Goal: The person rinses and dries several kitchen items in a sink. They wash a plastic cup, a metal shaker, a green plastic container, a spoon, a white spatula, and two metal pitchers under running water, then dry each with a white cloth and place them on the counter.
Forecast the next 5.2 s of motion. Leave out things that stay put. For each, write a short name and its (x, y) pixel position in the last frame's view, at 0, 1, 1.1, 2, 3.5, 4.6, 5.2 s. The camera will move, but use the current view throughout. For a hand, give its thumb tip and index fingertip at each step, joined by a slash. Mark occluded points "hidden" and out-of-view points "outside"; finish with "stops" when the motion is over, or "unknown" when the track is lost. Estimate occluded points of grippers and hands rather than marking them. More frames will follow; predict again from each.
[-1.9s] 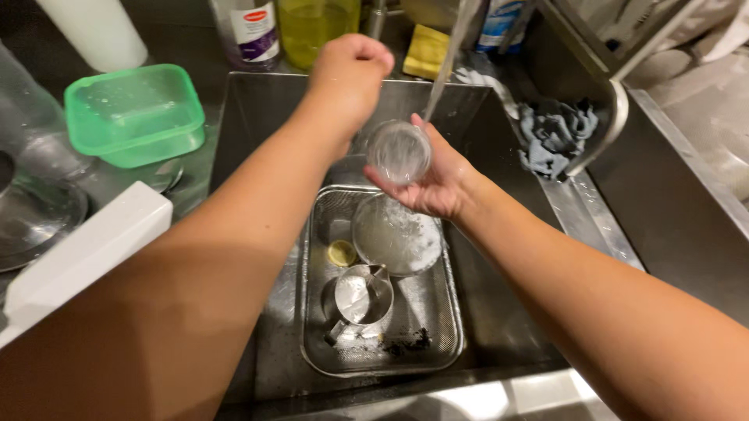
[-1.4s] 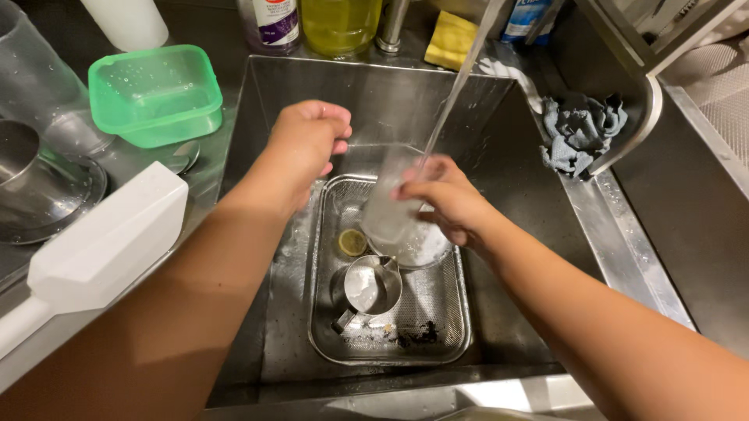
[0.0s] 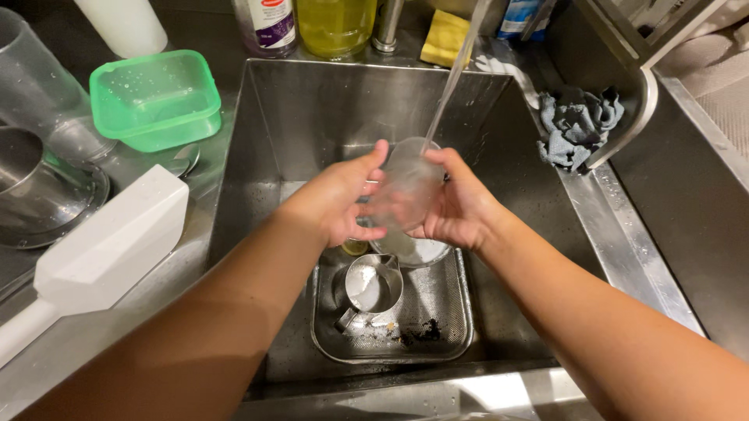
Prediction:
frosted plastic cup: (405, 187) (402, 187) (401, 193) (413, 191) (117, 67) stops
large steel pitcher: (373, 285) (373, 285) (373, 285) (378, 286) (407, 180) (422, 180) (416, 161)
left hand: (384, 145)/(392, 175) (412, 192)/(398, 191) (396, 180)/(403, 201) (410, 217)/(385, 165) (347, 149)/(348, 103) (402, 96)/(428, 142) (430, 135)/(413, 137)
right hand: (424, 152)/(396, 174) (409, 159)/(406, 159) (402, 145)/(407, 160) (420, 324)/(412, 307) (428, 131)/(422, 152) (467, 170)/(430, 180) (480, 159)/(425, 177)

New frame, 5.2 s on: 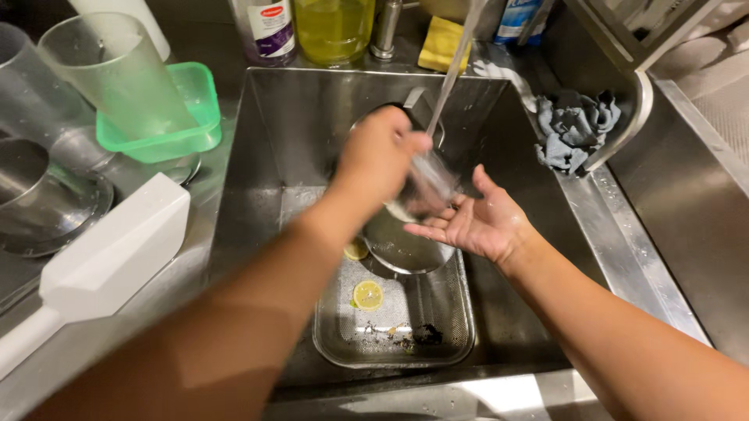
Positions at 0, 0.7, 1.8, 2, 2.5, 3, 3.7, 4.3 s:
large steel pitcher: (412, 170) (411, 207) (385, 194) (393, 205) (385, 214) (387, 208) (412, 221) (324, 224)
steel mixing bowl: (410, 242) (410, 242) (410, 242) (410, 242) (410, 242) (410, 242) (409, 225) (409, 218)
left hand: (427, 142)/(410, 144) (411, 178)/(403, 168) (382, 192)/(308, 127) (377, 198)/(340, 180) (359, 159)/(360, 187) (353, 162)/(350, 186) (361, 143)/(365, 174) (336, 153)/(306, 172)
right hand: (478, 164)/(423, 183) (451, 134)/(475, 159) (370, 173)/(379, 159) (387, 188)/(388, 177) (383, 206)/(394, 197) (396, 196)/(403, 189) (406, 172)/(396, 177) (424, 264)/(416, 259)

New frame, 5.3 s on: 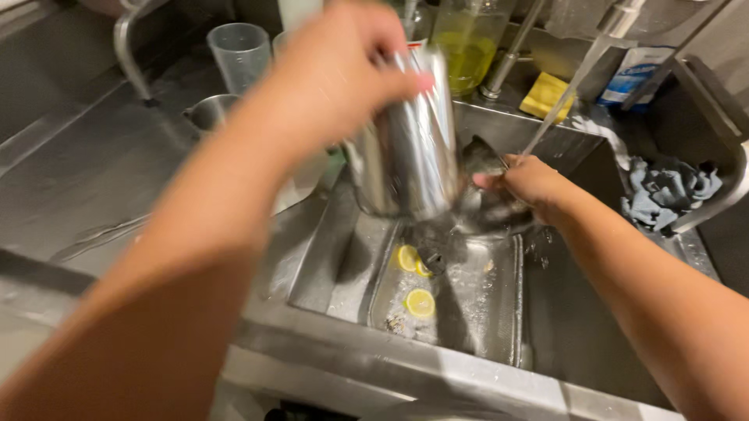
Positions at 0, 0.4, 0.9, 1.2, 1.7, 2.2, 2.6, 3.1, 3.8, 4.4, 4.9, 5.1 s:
large steel pitcher: (400, 140) (184, 100) (123, 120) (162, 157) stops
steel mixing bowl: (497, 199) (486, 189) (468, 200) (464, 210) (476, 227) (415, 285) (422, 268) (444, 271) (523, 203) (482, 224) (482, 237) (466, 254)
small clear measuring glass: (434, 263) (434, 263) (434, 263) (434, 263) (433, 268) (432, 272) (459, 239) (470, 200) (613, 168) (518, 140) (482, 137) (296, 113)
left hand: (421, 85)/(390, 71) (181, 33)/(141, 23) (110, 71)/(72, 66) (185, 71)/(89, 25) (464, 247)/(472, 214) (420, 294)/(416, 289) (425, 279)/(423, 269) (442, 272)/(449, 249) (540, 132)/(525, 148) (503, 210)/(488, 181) (474, 209)/(460, 216) (453, 207)/(458, 224)
right hand: (476, 176)/(477, 173) (474, 220)/(470, 199) (464, 234)/(460, 213) (460, 227)/(464, 213) (492, 202)/(478, 199) (451, 304)/(429, 278) (463, 213)/(454, 219) (475, 190)/(464, 188) (620, 158)/(618, 146) (530, 129)/(528, 125) (479, 138)/(493, 115) (308, 111)/(303, 93)

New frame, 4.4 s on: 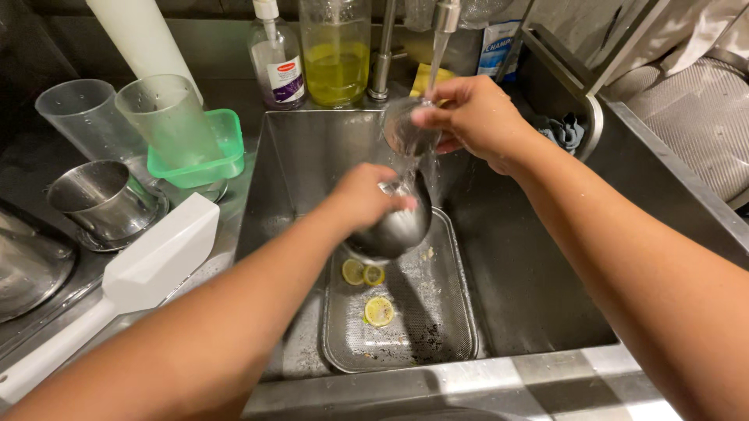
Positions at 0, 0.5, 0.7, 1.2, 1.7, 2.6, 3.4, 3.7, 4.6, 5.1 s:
steel mixing bowl: (390, 220) (405, 229) (400, 247) (334, 236) (425, 205) (400, 142) (411, 183) (409, 173) (366, 245) (428, 228)
small clear measuring glass: (411, 126) (370, 133) (159, 157) hidden hidden hidden hidden hidden hidden hidden
left hand: (416, 196)/(398, 171) (394, 201)/(386, 210) (372, 204)/(385, 218) (324, 191)/(329, 186) (421, 241)/(431, 241) (474, 140)/(462, 146) (428, 163)/(419, 158) (423, 138)/(417, 134) (325, 203)/(335, 210) (405, 174)/(411, 190)
right hand: (416, 114)/(414, 111) (366, 137)/(373, 111) (171, 153)/(159, 135) (179, 152)/(142, 136) (457, 207)/(474, 203) (448, 132)/(471, 140) (429, 93)/(421, 104) (416, 70)/(410, 74) (433, 234)/(431, 230) (530, 278)/(510, 252)

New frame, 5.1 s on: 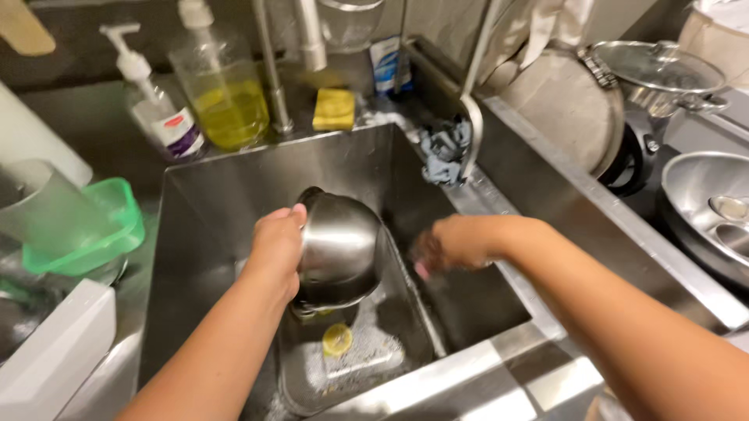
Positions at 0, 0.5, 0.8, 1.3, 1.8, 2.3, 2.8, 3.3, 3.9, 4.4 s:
steel mixing bowl: (335, 253) (443, 193) (498, 165) (459, 182) (373, 271) hidden hidden hidden (181, 345) (170, 256)
white drying cloth: (544, 29) (544, 29) (544, 29) outside (431, 131) (282, 287) (292, 274) (275, 257) (289, 257) (313, 235)
left hand: (300, 207)/(309, 221) (448, 113)/(431, 128) (510, 81)/(483, 95) (461, 106)/(436, 124) (398, 188)/(309, 157) (150, 285)/(219, 282) (171, 233)/(222, 228) (161, 207)/(160, 199) (102, 205)/(187, 246) (63, 252)/(116, 253)
right hand: (428, 279)/(412, 258) outside outside outside outside (43, 124)/(93, 60) (160, 244)/(180, 231) (190, 232)/(197, 211) (204, 212)/(216, 198) (152, 293)/(178, 245)

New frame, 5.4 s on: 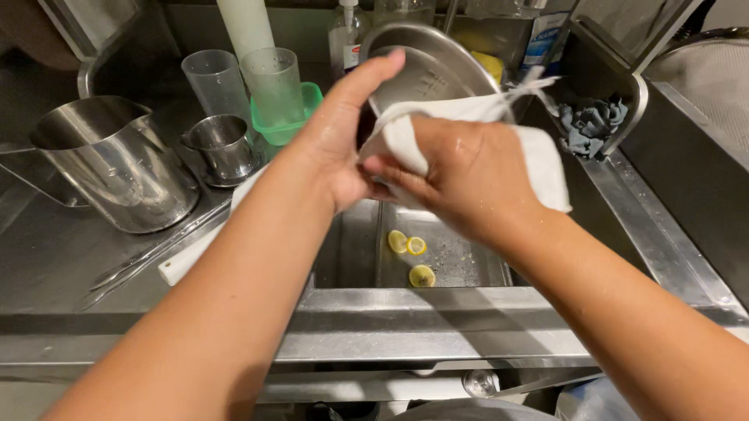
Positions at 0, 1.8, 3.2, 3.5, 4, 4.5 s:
steel mixing bowl: (431, 84) outside hidden hidden hidden hidden
white drying cloth: (480, 134) hidden outside (646, 96) (450, 131) (406, 123)
white plastic scoop: (222, 228) (222, 228) (222, 228) (222, 228) (258, 157) (345, 112)
left hand: (386, 62)/(416, 104) outside outside (525, 59)/(519, 55) (242, 204)/(220, 199) (340, 158)/(347, 171)

